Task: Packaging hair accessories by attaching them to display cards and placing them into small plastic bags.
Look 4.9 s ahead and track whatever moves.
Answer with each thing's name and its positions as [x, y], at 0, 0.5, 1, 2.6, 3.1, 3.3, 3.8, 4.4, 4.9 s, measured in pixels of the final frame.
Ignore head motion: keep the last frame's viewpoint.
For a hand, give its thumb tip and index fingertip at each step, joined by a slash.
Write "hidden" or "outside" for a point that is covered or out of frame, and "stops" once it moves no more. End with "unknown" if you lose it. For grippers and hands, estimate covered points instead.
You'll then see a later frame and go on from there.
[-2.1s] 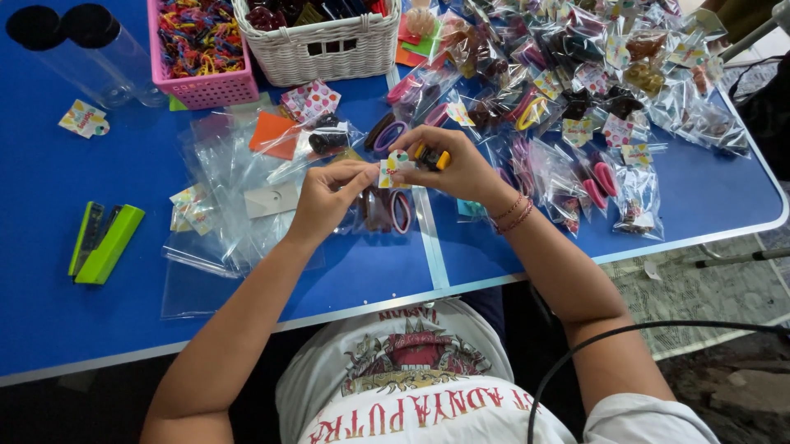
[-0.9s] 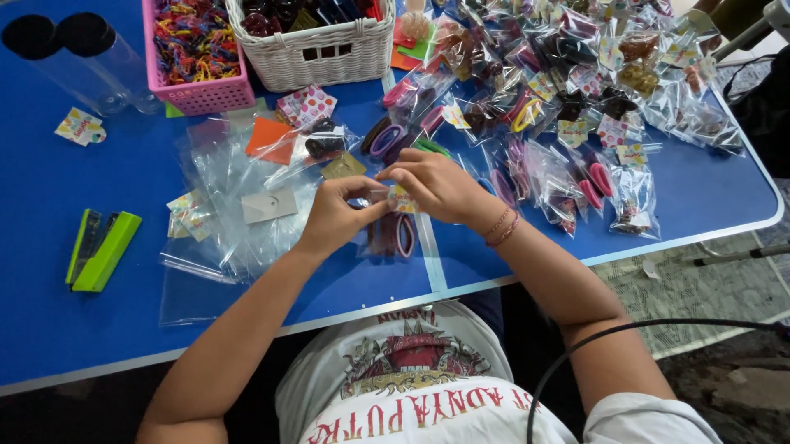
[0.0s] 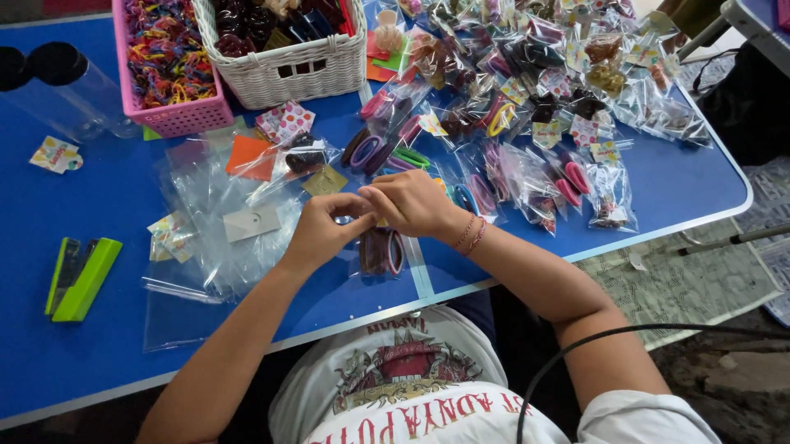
small yellow and black stapler: hidden hidden [424, 154] [396, 187] [397, 188] [396, 189] [401, 192] stops
bag of brown and lilac hair ties: [380, 249] [379, 245] [371, 194] hidden hidden hidden hidden hidden hidden
left hand: [384, 214]/[376, 215] [382, 213]/[373, 210] [345, 182]/[338, 167] unknown
right hand: [366, 192]/[383, 217] [362, 188]/[384, 208] [380, 171]/[383, 167] [364, 190]/[360, 188] [364, 191]/[360, 190] [364, 193]/[361, 191] [366, 195]/[363, 195] [361, 208]/[362, 203] [364, 204]/[362, 200]

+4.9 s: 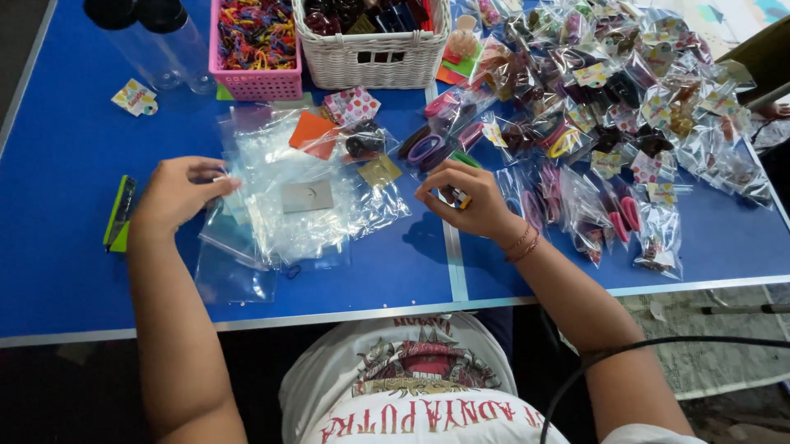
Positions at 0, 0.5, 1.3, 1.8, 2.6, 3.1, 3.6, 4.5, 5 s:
small stack of colorful label cards: hidden hidden hidden [224, 149] [402, 250] stops
grey display card: [307, 196] [307, 196] [307, 196] [307, 196] [307, 196] [328, 203] [331, 205] [342, 206] [358, 207]
stack of clear plastic bags: [294, 187] [296, 188] [299, 189] [302, 197] [304, 190] [316, 193] [314, 195] [323, 197] [334, 198]
orange card: [314, 134] [314, 134] [314, 134] [314, 134] [314, 134] [320, 138] [321, 139] [324, 142] [332, 145]
left hand: [237, 182]/[222, 166] [236, 168]/[239, 160] [244, 178]/[233, 145] [218, 141]/[198, 113] [256, 181]/[244, 153] [277, 174]/[243, 140] [265, 204]/[261, 170] [280, 203]/[261, 175] [291, 206]/[276, 187]

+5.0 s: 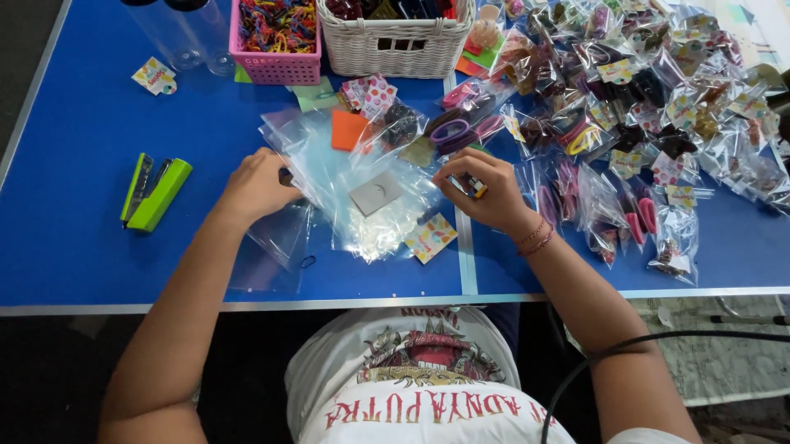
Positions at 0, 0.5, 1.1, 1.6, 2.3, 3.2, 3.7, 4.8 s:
small yellow and black stapler: [472, 185] [470, 185] [472, 184] [471, 185] [474, 183] [433, 225] [494, 170] [493, 167]
colorful Spring label card: hidden [273, 170] [257, 154] [228, 121] [408, 233] [406, 233] [451, 188] [449, 212]
grey display card: [375, 194] [376, 192] [376, 192] [376, 192] [376, 192] [358, 187] [381, 231] [448, 229]
loose clear plastic bag: [269, 244] [259, 230] [260, 210] [225, 192] [216, 189] stops
left hand: [305, 191]/[290, 171] [272, 178]/[262, 163] [257, 164]/[250, 152] [229, 131]/[214, 109] [380, 194]/[380, 179] [341, 201]/[339, 190] [366, 238]/[378, 213] [163, 63]/[143, 50]
right hand: [439, 180]/[435, 178] [438, 178]/[434, 177] [439, 179]/[436, 178] [436, 182]/[437, 177] [440, 176]/[438, 175] [410, 243]/[410, 219] [453, 184]/[454, 174] [449, 168]/[454, 164]

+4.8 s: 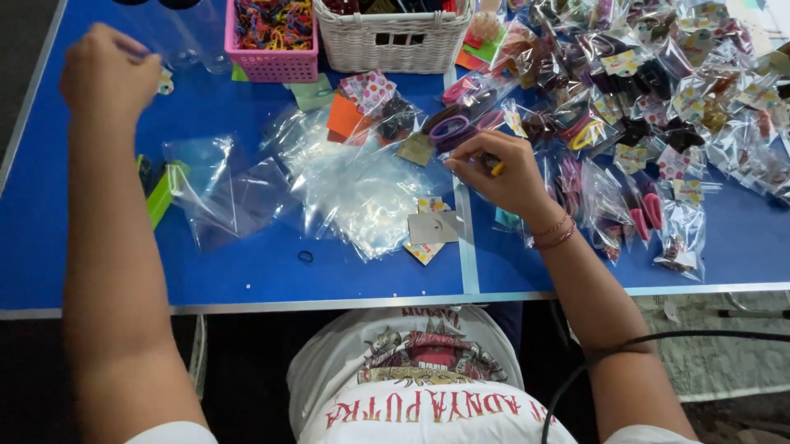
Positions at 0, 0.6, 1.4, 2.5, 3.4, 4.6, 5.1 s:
small yellow and black stapler: [492, 164] [554, 131] [544, 149] [498, 163] [506, 156] [495, 162] [461, 204]
colorful Spring label card: [163, 81] [152, 74] [436, 205] [432, 211] stops
bag of blue, red and purple hair ties: [531, 196] [531, 196] [531, 196] [447, 189] [449, 197] [423, 180] [399, 170]
left hand: [158, 64]/[137, 50] [164, 88]/[131, 76] [437, 220]/[442, 174] [433, 183]/[432, 166] [409, 164]/[419, 161] [395, 149]/[400, 138] [371, 131]/[385, 132]
right hand: [448, 165]/[453, 161] [512, 115]/[519, 117] [495, 164]/[496, 143] [448, 168]/[453, 159] [461, 162]/[456, 148] [447, 173]/[451, 161] [435, 224]/[427, 208]

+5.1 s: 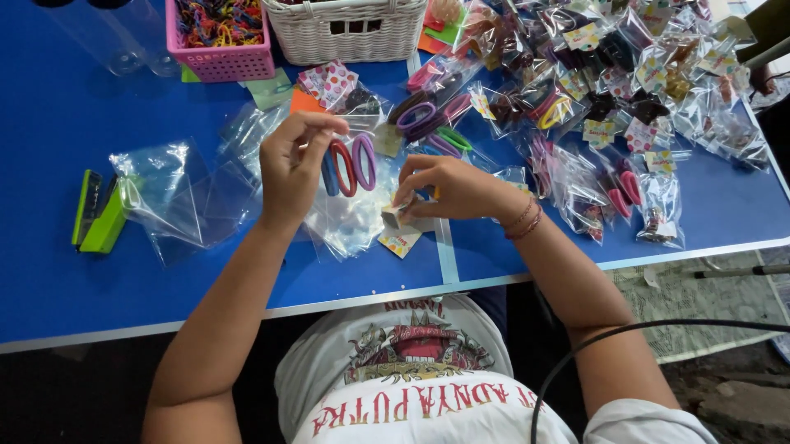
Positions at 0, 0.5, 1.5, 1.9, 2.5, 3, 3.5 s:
small yellow and black stapler: [431, 192] [482, 153] [452, 176] [443, 178] [444, 177] hidden hidden
colorful Spring label card: [400, 205] [429, 160] [410, 188] [412, 194] [413, 195] [415, 187] [419, 190]
bag of blue, red and purple hair ties: [347, 164] [368, 206] [383, 226] [386, 227] [389, 224] [393, 224] [398, 227]
left hand: [328, 124]/[343, 123] [374, 168]/[388, 151] [392, 193]/[406, 170] [395, 194]/[397, 174] [397, 184]/[400, 177] [408, 191]/[403, 183] [414, 192]/[405, 188]
right hand: [406, 215]/[396, 199] [438, 163]/[432, 163] [417, 193]/[410, 192] [412, 204]/[409, 164] [415, 205]/[408, 170] [421, 163]/[410, 154] [427, 157]/[392, 145]

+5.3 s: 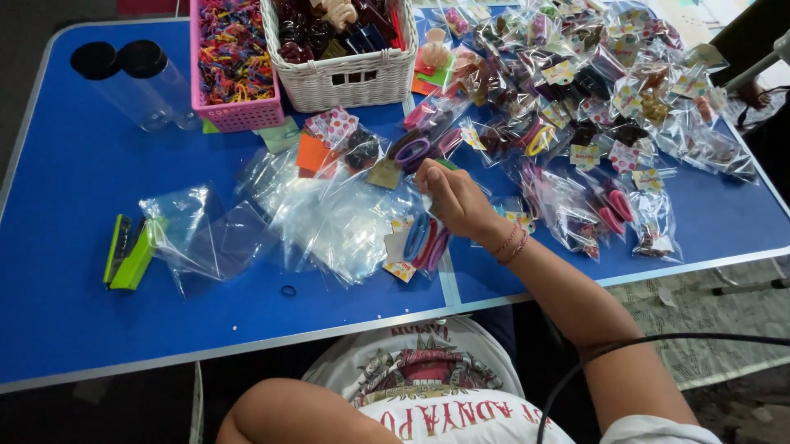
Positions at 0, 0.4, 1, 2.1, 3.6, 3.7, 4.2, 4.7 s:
small yellow and black stapler: hidden hidden [465, 181] [468, 175] [456, 183] [461, 178] [452, 182] [544, 148]
colorful Spring label card: hidden hidden [430, 184] [402, 171] [392, 185] [396, 178] [399, 162] [614, 63]
bag of blue, red and purple hair ties: [426, 239] [430, 234] [413, 218] [402, 210] [395, 225] [398, 218] [395, 205] [575, 63]
right hand: [436, 169]/[420, 194] [443, 165]/[431, 188] [496, 126]/[435, 146] [450, 173]/[430, 157] [415, 188]/[413, 180] [419, 182]/[418, 174] [413, 192]/[415, 182] [592, 89]/[581, 85]

